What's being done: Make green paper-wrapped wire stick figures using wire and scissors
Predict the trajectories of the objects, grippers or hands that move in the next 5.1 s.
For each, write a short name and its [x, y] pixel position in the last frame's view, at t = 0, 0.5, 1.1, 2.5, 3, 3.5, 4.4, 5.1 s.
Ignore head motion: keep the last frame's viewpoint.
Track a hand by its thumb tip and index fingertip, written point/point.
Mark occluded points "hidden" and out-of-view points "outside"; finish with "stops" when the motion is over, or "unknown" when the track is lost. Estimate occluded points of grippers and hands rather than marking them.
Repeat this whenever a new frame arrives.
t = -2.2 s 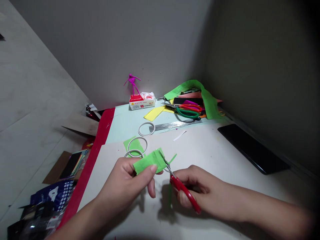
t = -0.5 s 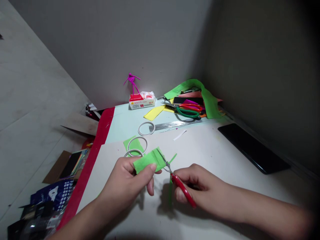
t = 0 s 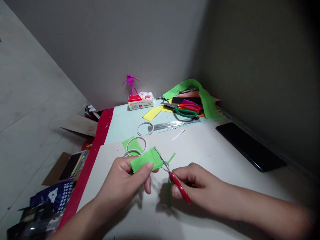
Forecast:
small red-handled scissors: [173, 176] [173, 176] [175, 171] [179, 164] [169, 178] [168, 184] stops
small green paper piece: [147, 160] [147, 159] [147, 159] [162, 185] [151, 176] stops
left hand: [153, 163]/[149, 193] [153, 163]/[148, 193] [152, 161]/[149, 190] [167, 172]/[174, 181] [152, 164]/[150, 179] [151, 165]/[147, 180] stops
right hand: [168, 193]/[186, 199] [166, 191]/[187, 196] [171, 191]/[188, 191] [166, 183]/[168, 162] [169, 201]/[180, 199] [169, 210]/[180, 208] [171, 210]/[182, 205] [168, 204]/[182, 207]

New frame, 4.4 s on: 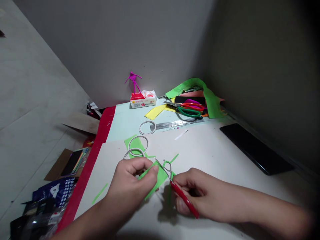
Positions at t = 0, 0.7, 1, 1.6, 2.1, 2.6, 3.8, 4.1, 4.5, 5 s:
small red-handled scissors: [174, 185] [175, 185] [176, 178] [189, 147] stops
small green paper piece: [158, 178] [157, 178] [156, 178] [159, 184] [163, 193] [173, 178] [178, 178] [176, 174] [172, 181] [176, 180]
green paper-wrapped wire stick figure: [171, 172] [171, 172] [171, 172] [171, 172] [171, 172] [171, 172] [172, 168] [172, 168] [173, 174] [176, 182]
left hand: [157, 166]/[152, 181] [157, 166]/[152, 179] [157, 165]/[153, 179] [163, 168]/[158, 182] [172, 177]/[173, 188] [171, 168]/[171, 188] [158, 168]/[161, 170] [159, 170]/[158, 179] [158, 179]/[154, 190] [162, 172]/[161, 173]
right hand: [177, 211]/[188, 207] [173, 205]/[187, 209] [172, 196]/[187, 200] [195, 148]/[198, 152] [181, 190]/[173, 188] [174, 173]/[177, 178] [178, 168]/[181, 171] [178, 167]/[180, 169] [175, 173]/[172, 149] [175, 173]/[178, 170]

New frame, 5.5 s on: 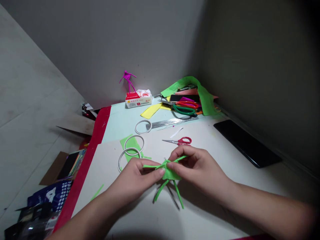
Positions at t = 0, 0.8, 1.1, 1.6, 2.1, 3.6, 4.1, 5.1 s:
small green paper piece: [170, 173] [164, 173] [164, 174] [163, 175] [164, 174] [165, 186] [166, 182] [166, 182]
green paper-wrapped wire stick figure: [168, 173] [164, 174] [164, 174] [164, 174] [165, 173] [169, 185] [167, 183] [166, 182]
left hand: [168, 171]/[170, 179] [166, 168]/[168, 171] [166, 170]/[170, 166] [164, 172]/[166, 170] [165, 169]/[166, 166] [165, 180]/[170, 178] [167, 177]/[167, 178] [167, 182]/[168, 190]
right hand: [168, 165]/[171, 163] [167, 173]/[168, 161] [167, 173]/[168, 162] [166, 170]/[168, 162] [169, 168]/[169, 161] [184, 173]/[175, 180] [183, 174]/[174, 179] [176, 174]/[170, 180]

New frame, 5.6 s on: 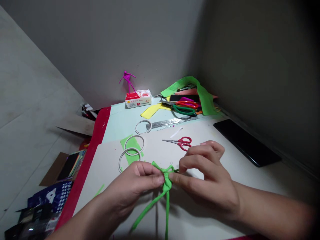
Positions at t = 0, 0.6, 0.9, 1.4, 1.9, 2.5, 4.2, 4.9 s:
small green paper piece: [167, 181] [164, 173] [165, 171] [167, 169] [167, 169] [167, 170] [166, 164] [170, 161]
green paper-wrapped wire stick figure: [167, 181] [164, 174] [165, 172] [167, 170] [167, 169] [167, 170] [166, 164] [170, 161]
left hand: [169, 181]/[165, 183] [167, 172]/[165, 181] [158, 170]/[164, 180] [158, 175]/[165, 177] [158, 174]/[164, 178] [159, 177]/[167, 177] unknown
right hand: [177, 172]/[170, 177] [185, 158]/[177, 159] [176, 155]/[171, 161] [174, 172]/[173, 165] [175, 172]/[170, 166] [170, 176]/[167, 171] [168, 169]/[167, 172] [166, 170]/[168, 164]

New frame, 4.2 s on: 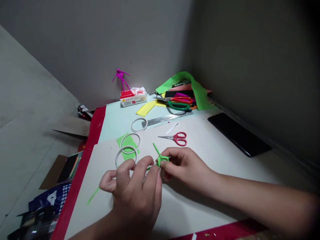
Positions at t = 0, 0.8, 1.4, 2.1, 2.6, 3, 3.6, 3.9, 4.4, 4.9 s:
small green paper piece: [159, 161] [163, 157] [164, 171] [163, 168] [165, 165] [163, 166] [163, 167] [164, 167] [169, 173] [171, 177]
green paper-wrapped wire stick figure: [159, 161] [163, 157] [163, 171] [161, 170] [163, 168] [162, 168] [163, 168] [164, 168] [168, 174] [171, 178]
right hand: [161, 166]/[160, 168] [158, 167]/[161, 160] [164, 171]/[164, 175] [166, 174]/[163, 171] [162, 173]/[165, 169] [163, 171]/[168, 167] [166, 172]/[172, 168] [166, 174]/[170, 171] [173, 180]/[170, 178] [177, 179]/[170, 180]

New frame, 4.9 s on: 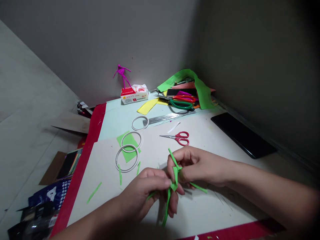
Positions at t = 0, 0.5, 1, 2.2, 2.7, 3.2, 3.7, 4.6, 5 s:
small green paper piece: [175, 177] [171, 167] [168, 167] [163, 162] [167, 167] [167, 166] [164, 161] [162, 165] [164, 168]
green paper-wrapped wire stick figure: [175, 179] [170, 168] [168, 167] [163, 163] [167, 167] [167, 167] [163, 163] [162, 167] [164, 169]
left hand: [170, 182]/[184, 194] [168, 173]/[174, 191] [165, 173]/[172, 186] [160, 169]/[169, 174] [165, 174]/[175, 178] [167, 168]/[175, 171] [163, 165]/[169, 177] [164, 171]/[164, 183] [167, 170]/[166, 186]
right hand: [181, 180]/[175, 180] [175, 173]/[172, 162] [171, 167]/[170, 160] [173, 156]/[176, 150] [167, 162]/[173, 168] [165, 161]/[174, 165] [174, 155]/[166, 148] [169, 165]/[167, 168] [170, 164]/[170, 169]

